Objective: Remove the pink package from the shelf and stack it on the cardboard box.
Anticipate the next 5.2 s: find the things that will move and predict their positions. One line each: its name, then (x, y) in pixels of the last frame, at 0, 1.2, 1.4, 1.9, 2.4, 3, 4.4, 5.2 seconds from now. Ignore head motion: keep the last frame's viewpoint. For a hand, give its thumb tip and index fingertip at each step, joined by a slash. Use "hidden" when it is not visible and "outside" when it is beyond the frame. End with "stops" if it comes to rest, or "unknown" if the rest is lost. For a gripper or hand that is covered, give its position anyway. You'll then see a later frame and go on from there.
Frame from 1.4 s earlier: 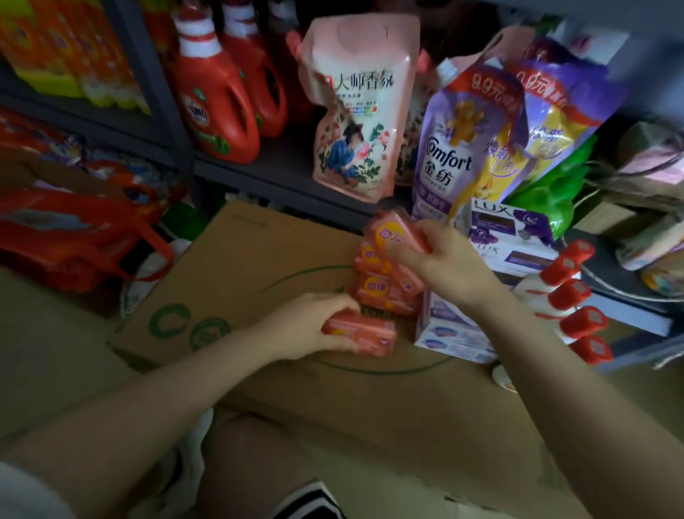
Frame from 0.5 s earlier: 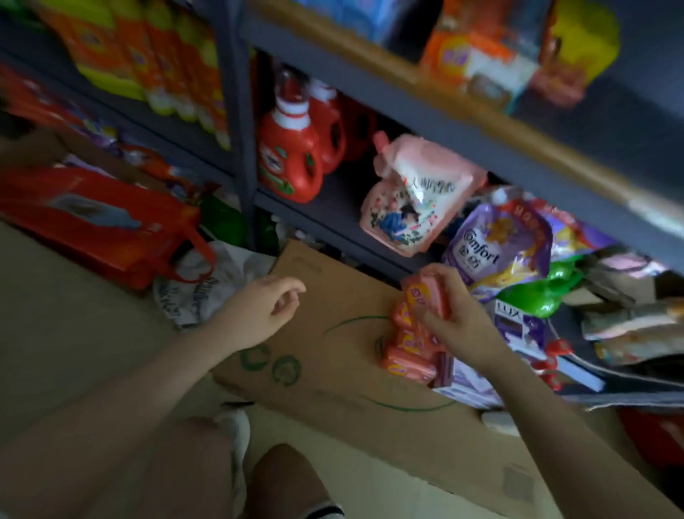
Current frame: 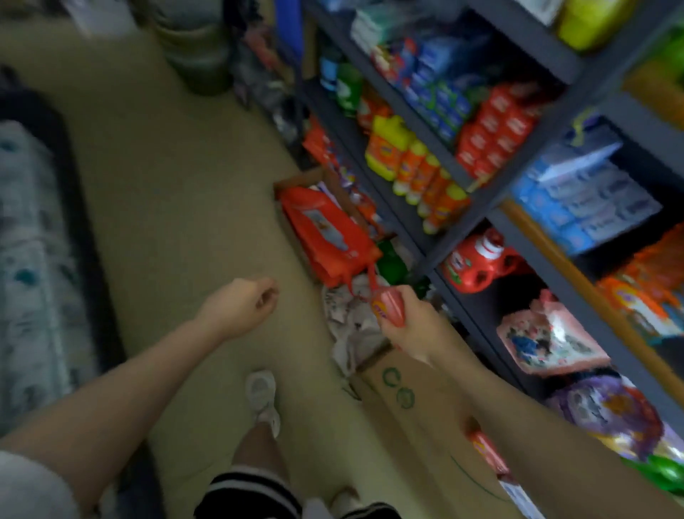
pink soap package: (389, 307) outside outside outside outside outside hidden hidden
left hand: (272, 297)/(273, 295) outside/(98, 1) outside outside outside outside (239, 58)/(244, 69) (380, 267)/(386, 277)
right hand: (377, 319)/(387, 295) outside outside outside outside outside (151, 91)/(158, 98) (322, 368)/(328, 364)

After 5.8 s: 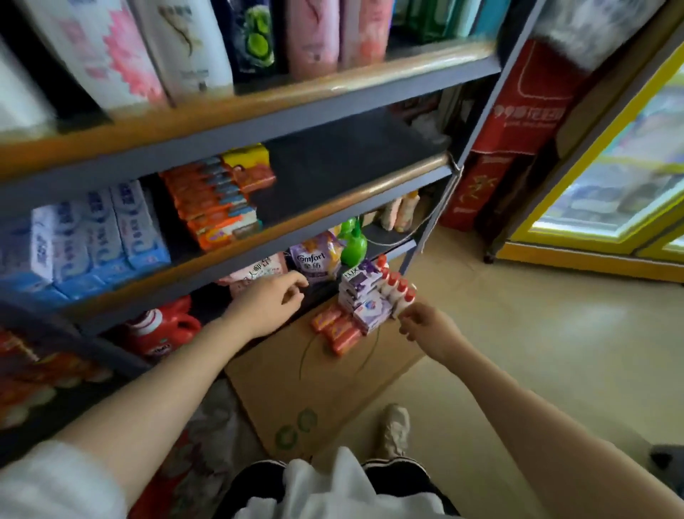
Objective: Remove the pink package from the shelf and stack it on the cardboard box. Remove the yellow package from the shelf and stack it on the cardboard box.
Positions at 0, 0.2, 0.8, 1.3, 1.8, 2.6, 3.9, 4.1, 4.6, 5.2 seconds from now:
pink soap package: (254, 179) (254, 179) (254, 179) (255, 185) (307, 192) (331, 262) (338, 320) stops
yellow soap package: (248, 159) (248, 159) (248, 159) (248, 159) (248, 159) (248, 159) (248, 159) (248, 159) (250, 161) (293, 169)
left hand: (301, 292)/(307, 283) (294, 255)/(295, 244) (277, 255)/(266, 229) (291, 245)/(276, 223) (287, 244)/(274, 220) (262, 254)/(263, 233) (284, 252)/(282, 232) (276, 231)/(270, 211) (249, 160)/(250, 147) (236, 163)/(228, 138)
right hand: (404, 320)/(397, 321) (371, 262)/(367, 267) (294, 183)/(285, 180) (257, 194)/(251, 176) (300, 200)/(295, 178) (322, 249)/(305, 262) (318, 300)/(314, 296) (310, 221)/(314, 229) (257, 160)/(247, 138) (295, 178)/(290, 162)

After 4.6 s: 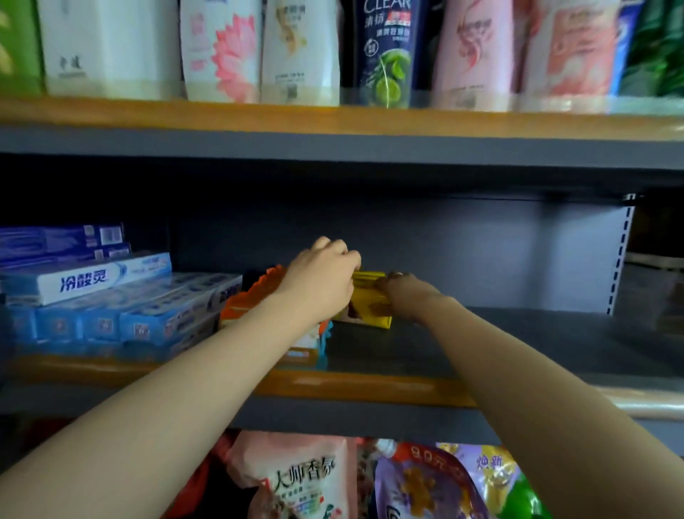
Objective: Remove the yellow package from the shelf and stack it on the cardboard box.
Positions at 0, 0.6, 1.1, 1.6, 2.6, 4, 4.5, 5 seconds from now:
yellow soap package: (367, 303) (419, 320) (477, 298) (530, 439) outside outside outside outside
yellow soap package: hidden (369, 298) (412, 286) (403, 385) outside outside outside outside
left hand: (349, 266)/(359, 256) (348, 300)/(353, 275) (408, 299)/(406, 277) (405, 416)/(392, 358) outside/(323, 493) outside outside outside
right hand: (376, 304)/(375, 280) (418, 334)/(420, 315) (476, 315)/(476, 288) (477, 455)/(518, 404) outside outside outside outside

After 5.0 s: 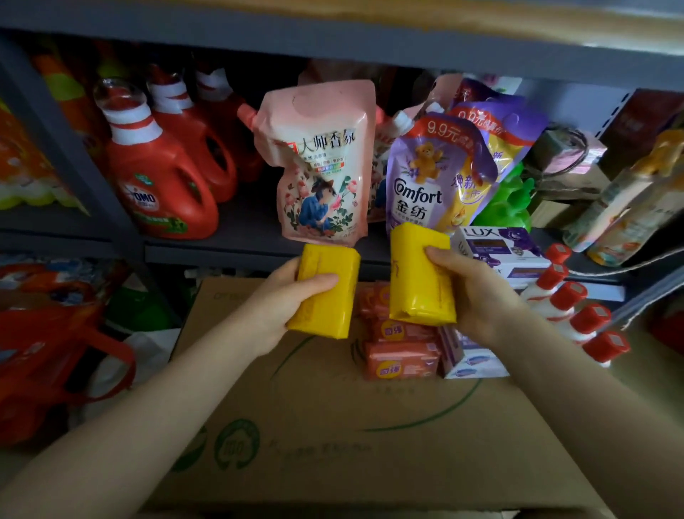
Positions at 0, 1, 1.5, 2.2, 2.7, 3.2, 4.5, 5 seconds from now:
yellow soap package: (421, 275) (497, 411) (514, 406) hidden hidden hidden hidden hidden
yellow soap package: (325, 290) (436, 418) (445, 396) hidden hidden hidden hidden hidden
left hand: (342, 274)/(336, 259) (427, 447)/(433, 403) (447, 410)/(440, 373) (379, 57)/outside (363, 13)/outside outside (430, 15)/outside outside
right hand: (421, 251)/(403, 245) (483, 406)/(479, 381) (485, 386)/(474, 356) outside outside outside outside outside

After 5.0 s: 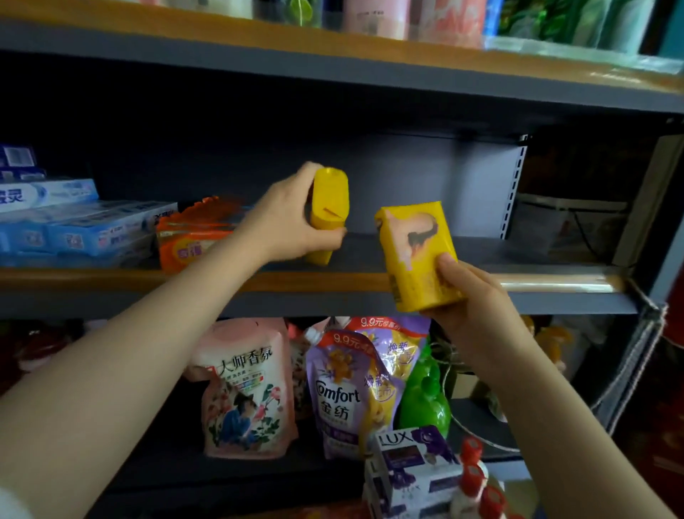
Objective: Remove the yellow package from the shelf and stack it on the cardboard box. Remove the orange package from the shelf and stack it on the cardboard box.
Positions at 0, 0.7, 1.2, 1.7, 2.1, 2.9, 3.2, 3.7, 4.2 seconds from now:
yellow soap package: (327, 212) (289, 445) (299, 463) (280, 513) outside outside outside outside outside
yellow soap package: (420, 256) (374, 416) (373, 461) (360, 483) (365, 504) outside outside outside outside
left hand: (347, 230)/(333, 187) (259, 383)/(325, 404) (327, 510)/(291, 412) (283, 474)/(290, 456) (233, 465)/(271, 518) outside outside outside (241, 349)/(244, 302)
right hand: (431, 257)/(411, 265) (359, 440)/(368, 389) (383, 477)/(369, 437) (367, 469)/(336, 450) (377, 447)/(328, 479) outside outside outside (316, 336)/(306, 324)

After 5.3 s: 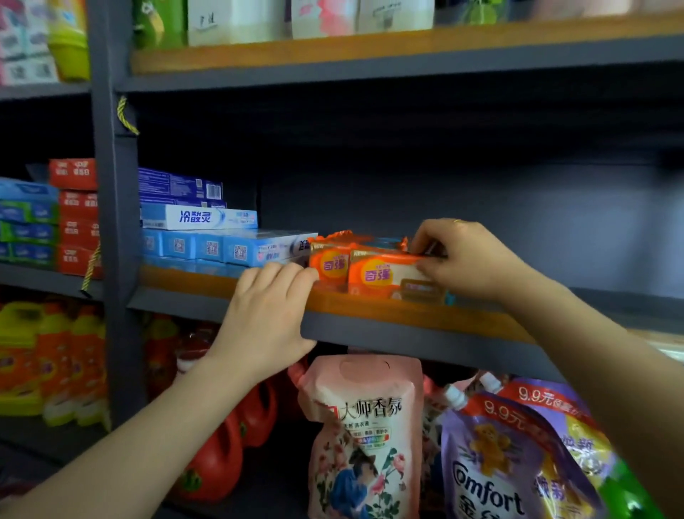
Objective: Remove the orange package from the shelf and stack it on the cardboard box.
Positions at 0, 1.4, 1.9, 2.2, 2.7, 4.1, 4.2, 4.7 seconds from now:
orange and blue soap package: (398, 278) (464, 383) outside outside outside outside outside outside
orange and blue soap package: (340, 264) (332, 284) outside outside outside outside outside outside
left hand: (308, 337)/(308, 284) (345, 326)/(318, 265) (313, 490)/outside (288, 516)/outside outside outside outside outside
right hand: (413, 258)/(407, 246) (452, 373)/(483, 368) outside outside outside outside outside outside

